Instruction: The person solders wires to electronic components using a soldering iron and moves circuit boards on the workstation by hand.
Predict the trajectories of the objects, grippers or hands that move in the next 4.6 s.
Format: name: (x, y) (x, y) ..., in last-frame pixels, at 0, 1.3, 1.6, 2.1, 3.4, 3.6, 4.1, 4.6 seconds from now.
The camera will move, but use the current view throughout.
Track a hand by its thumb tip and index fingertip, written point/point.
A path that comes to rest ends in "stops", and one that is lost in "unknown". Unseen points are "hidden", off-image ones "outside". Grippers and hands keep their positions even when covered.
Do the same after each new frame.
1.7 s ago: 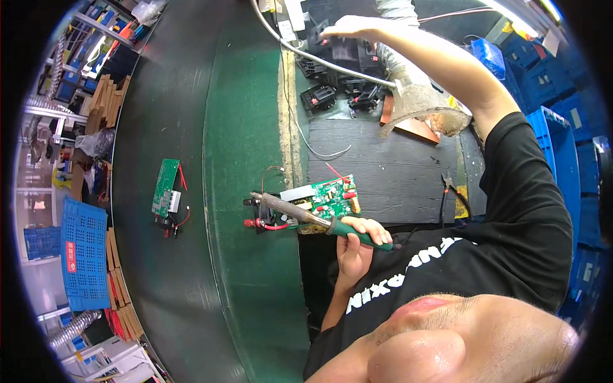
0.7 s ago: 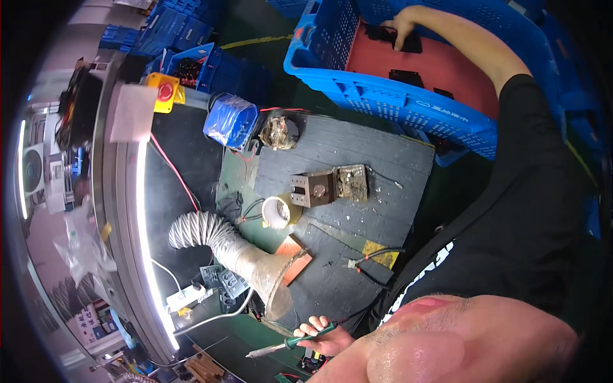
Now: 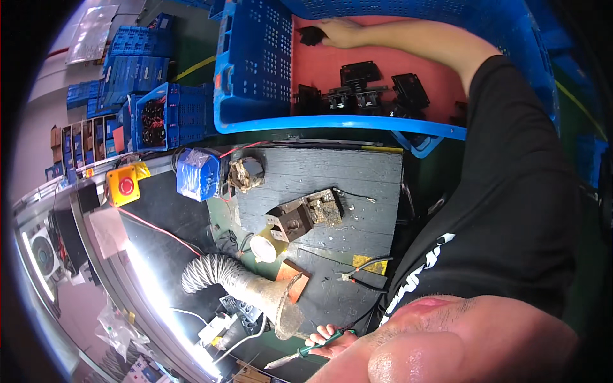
green-handled soldering iron: (302, 352) (327, 358) (331, 355) (328, 351) (326, 354) (330, 356) (345, 357) (349, 356)
bunch of black socket panels: (312, 35) hidden hidden hidden outside (220, 107) (219, 277) (247, 311)
left hand: (308, 353)/(316, 344) (337, 355)/(341, 345) (339, 354)/(342, 343) (336, 351)/(340, 340) (335, 352)/(339, 343) (339, 353)/(342, 344) (352, 355)/(353, 345) (357, 356)/(356, 348)
right hand: (327, 41)/(312, 29) (320, 141)/(293, 128) (316, 140)/(290, 127) (340, 112)/(317, 96) outside (197, 43)/(192, 47) (202, 262)/(205, 256) (201, 291)/(199, 284)

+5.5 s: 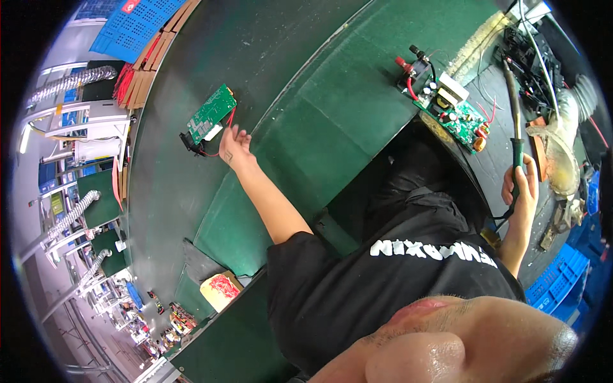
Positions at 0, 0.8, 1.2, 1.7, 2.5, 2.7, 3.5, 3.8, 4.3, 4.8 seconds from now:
green-handled soldering iron: (517, 137) (523, 139) (519, 138) (531, 149) (541, 198) (543, 211) (536, 234) (524, 240) (524, 236) (532, 245)
green circuit board with fan: (209, 120) (202, 128) (195, 141) (229, 43) outside (478, 12) (472, 21) stops
black vented socket panel: (509, 63) (509, 63) (509, 63) (509, 63) (509, 63) (509, 63) (519, 117) (506, 141) (510, 121) (510, 121)
silver solder wire: (481, 94) (481, 94) (481, 94) (481, 94) (481, 94) (481, 94) hidden hidden (489, 88) (481, 67)
left hand: (229, 126)/(232, 125) (225, 109)/(226, 117) (179, 133)/(179, 142) (206, 10)/(204, 19) (471, 33)/(460, 23) (487, 50)/(495, 40) (531, 119)/(538, 122) (518, 145)/(521, 149) (505, 95)/(513, 96) (488, 85)/(490, 85)
right hand: (519, 166)/(516, 155) (523, 167)/(522, 156) (521, 166)/(519, 156) (529, 178)/(530, 166) (536, 232)/(539, 217) (538, 243)/(541, 229) (525, 263)/(528, 249) (512, 266)/(515, 253) (514, 267)/(524, 247) (514, 272)/(520, 265)

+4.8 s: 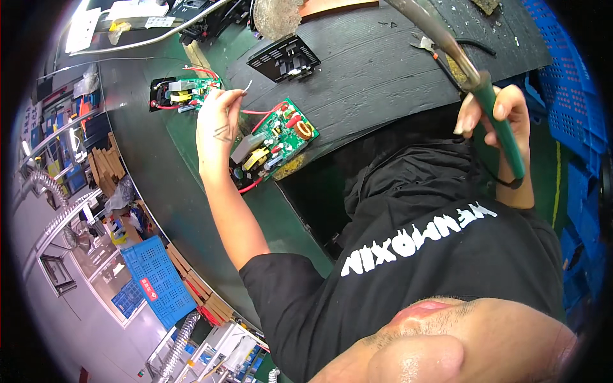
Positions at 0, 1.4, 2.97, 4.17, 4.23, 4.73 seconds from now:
green-handled soldering iron: (469, 72) (430, 67) (400, 69) (418, 69) (417, 70) (407, 70)
silver solder wire: (228, 93) (304, 98) (309, 99) (318, 92) stops
left hand: (240, 97)/(241, 92) (307, 88)/(299, 86) (308, 89)/(302, 88) (314, 94)/(306, 92) stops
right hand: (498, 143)/(495, 117) (507, 95)/(462, 69) (463, 73)/(424, 65) (480, 67)/(442, 57) (478, 67)/(440, 58) (465, 66)/(430, 60)

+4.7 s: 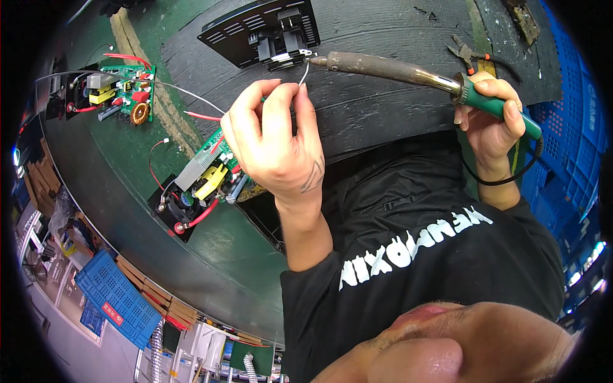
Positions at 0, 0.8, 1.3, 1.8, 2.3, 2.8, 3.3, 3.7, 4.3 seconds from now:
green-handled soldering iron: (441, 82) (448, 84) (510, 87) (551, 90) (551, 83) (554, 88) (563, 104) (553, 106) (542, 104)
silver solder wire: (301, 82) (285, 98) (291, 139) (461, 97) (460, 76) (458, 66) (445, 70) (426, 81) (403, 106)
left hand: (302, 89)/(293, 86) (286, 104)/(276, 103) (294, 137)/(277, 144) (464, 100)/(463, 94) (455, 77)/(453, 72) (451, 68)/(448, 62) (441, 72)/(436, 68) (425, 82)/(419, 79) (407, 109)/(405, 106)
right hand: (516, 109)/(475, 83) (521, 110)/(482, 84) (555, 126)/(533, 97) (571, 124)/(559, 98) (574, 115)/(560, 91) (564, 135)/(564, 125) (571, 163)/(574, 152) (560, 168)/(566, 158) (541, 155)/(545, 151)

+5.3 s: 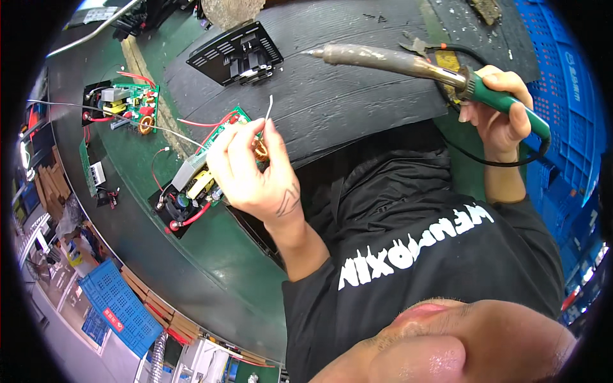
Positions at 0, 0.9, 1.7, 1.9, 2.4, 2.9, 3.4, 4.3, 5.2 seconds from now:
green-handled soldering iron: (447, 77) (429, 62) (438, 66) (438, 65) (434, 65) (433, 59) (424, 69) (400, 75) (394, 76)
silver solder wire: (266, 118) hidden (164, 144) stops
red lead wire: (199, 124) (199, 124) (196, 116) (200, 120) (245, 106) (258, 87) (266, 87) (262, 81) (265, 81)
left hand: (267, 124)/(258, 121) (164, 188)/(153, 182) (222, 116)/(210, 121) (226, 123)/(219, 132) (254, 113)/(244, 103) (262, 99)/(256, 88) (270, 98)/(268, 94) (268, 94)/(265, 92) (272, 93)/(269, 94)
right hand: (526, 115)/(483, 73) (506, 77)/(461, 49) (511, 84)/(470, 58) (510, 80)/(469, 54) (509, 80)/(467, 54) (505, 75)/(465, 49) (502, 83)/(456, 58) (477, 79)/(432, 63) (472, 83)/(428, 66)

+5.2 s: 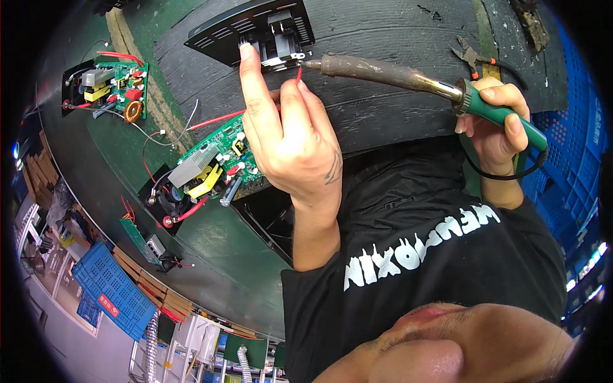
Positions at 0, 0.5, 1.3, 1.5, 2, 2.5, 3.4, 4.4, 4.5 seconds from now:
green-handled soldering iron: (443, 89) (437, 81) (460, 88) (457, 87) (471, 95) (468, 98) (457, 91) (448, 92) (447, 92)
black vented socket panel: (253, 34) (251, 34) (257, 34) (256, 35) (255, 39) (259, 43) stops
red lead wire: (298, 77) (295, 75) (302, 76) (298, 78) (299, 86) (306, 86) (300, 78) (309, 79) (309, 79)
right hand: (521, 125)/(481, 90) (511, 102)/(473, 77) (529, 113)/(493, 86) (526, 114)/(491, 85) (539, 125)/(508, 95) (534, 126)/(502, 95) (528, 118)/(490, 89) (517, 119)/(481, 91) (516, 118)/(480, 90)

